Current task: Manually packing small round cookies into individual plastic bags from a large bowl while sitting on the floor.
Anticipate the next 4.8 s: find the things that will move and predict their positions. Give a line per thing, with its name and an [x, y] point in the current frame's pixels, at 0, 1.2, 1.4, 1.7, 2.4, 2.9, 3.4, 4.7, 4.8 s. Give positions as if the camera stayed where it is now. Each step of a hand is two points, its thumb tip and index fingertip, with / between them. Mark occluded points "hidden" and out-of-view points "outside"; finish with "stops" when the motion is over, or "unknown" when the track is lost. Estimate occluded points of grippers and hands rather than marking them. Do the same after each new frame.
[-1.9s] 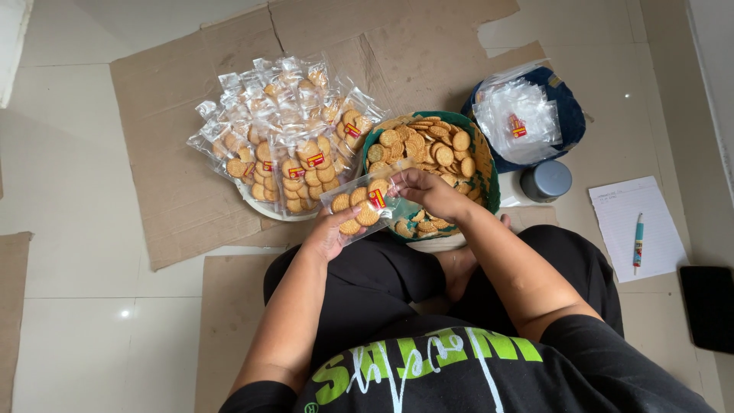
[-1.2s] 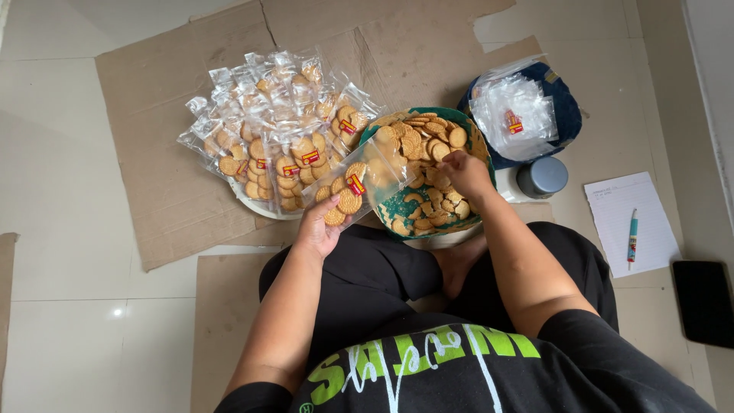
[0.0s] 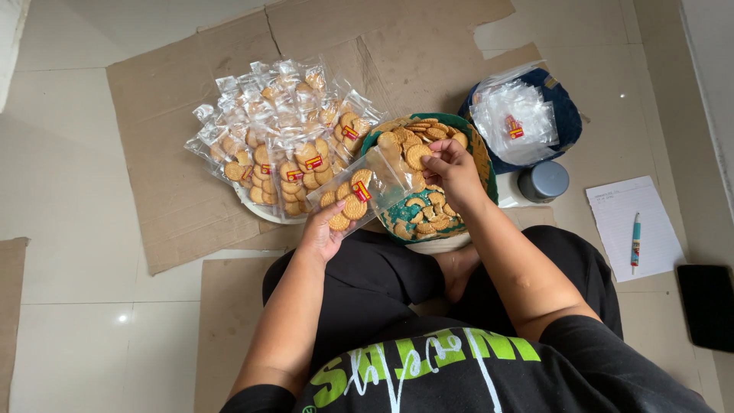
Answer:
clear plastic cookie bag with red label: [354, 194] [363, 201] [363, 201] [364, 203] [364, 204] [365, 205] [366, 204] [358, 197] [359, 196]
small round golden cookie: [419, 157] [413, 167] [407, 172] [397, 200] [386, 205] [387, 208] [382, 209] hidden hidden
left hand: [344, 201]/[339, 197] [350, 205]/[346, 199] [350, 205]/[346, 200] [351, 205]/[347, 200] [356, 207]/[349, 198] [362, 214]/[353, 200] [361, 211]/[353, 198] [340, 203]/[338, 198] [342, 204]/[339, 199]
right hand: [424, 158]/[430, 148] [417, 165]/[420, 153] [410, 169]/[417, 162] [396, 184]/[394, 186] [396, 198]/[399, 197] [393, 198]/[396, 197] [394, 200]/[395, 197] [442, 183]/[438, 166] [444, 177]/[443, 161]

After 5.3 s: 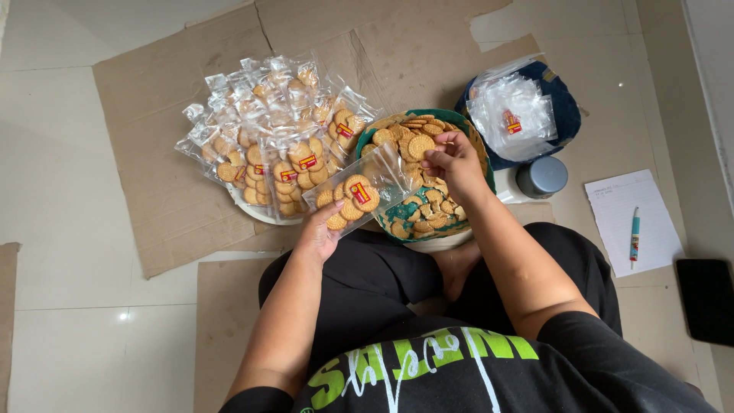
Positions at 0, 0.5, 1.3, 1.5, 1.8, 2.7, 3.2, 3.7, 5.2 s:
clear plastic cookie bag with red label: [356, 194] [361, 199] [361, 202] [362, 202] [364, 201] [408, 232] [375, 205] [379, 203] [394, 212]
small round golden cookie: [421, 148] [402, 171] [400, 193] [396, 192] [387, 184] [405, 218] [362, 191] [366, 189] [387, 199]
left hand: [342, 201]/[338, 197] [347, 204]/[341, 198] [348, 207]/[342, 197] [349, 207]/[344, 198] [353, 209]/[348, 199] [415, 241]/[412, 222] [379, 203]/[374, 191] [380, 195]/[374, 191] [399, 216]/[394, 197]
right hand: [429, 153]/[438, 139] [410, 169]/[411, 156] [414, 190]/[404, 190] [416, 189]/[403, 185] [416, 185]/[399, 176] [413, 217]/[406, 208] [466, 152]/[467, 142] [445, 180]/[447, 175] [414, 149]/[421, 131]

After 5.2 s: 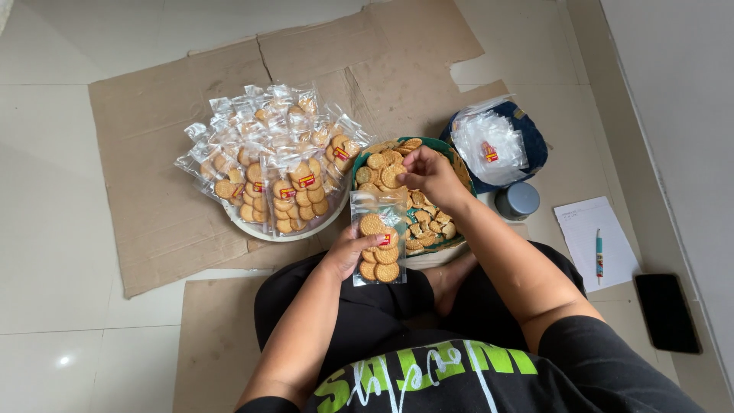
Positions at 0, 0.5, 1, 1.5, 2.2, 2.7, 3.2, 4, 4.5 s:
clear plastic cookie bag with red label: [378, 237] [381, 246] [381, 256] [381, 261] [386, 269] [401, 257] [411, 263] stops
small round golden cookie: [372, 225] [376, 232] [378, 239] [377, 240] hidden hidden hidden hidden hidden
small round golden cookie: [393, 176] [385, 197] [395, 228] [395, 240] [401, 253] hidden hidden hidden hidden
left hand: [384, 242]/[378, 223] [388, 254]/[384, 231] [390, 261]/[386, 237] [389, 260]/[387, 236] [396, 253]/[396, 239] [400, 247]/[401, 229] [399, 230]/[400, 230] [395, 238]/[396, 232] [392, 234]/[394, 231]
right hand: [398, 179]/[405, 162] [389, 197]/[385, 185] [391, 217]/[382, 221] [390, 240]/[388, 233] [397, 246]/[393, 241] [402, 233]/[408, 219] [413, 228]/[408, 228] [404, 232]/[400, 231] [406, 225]/[406, 225]

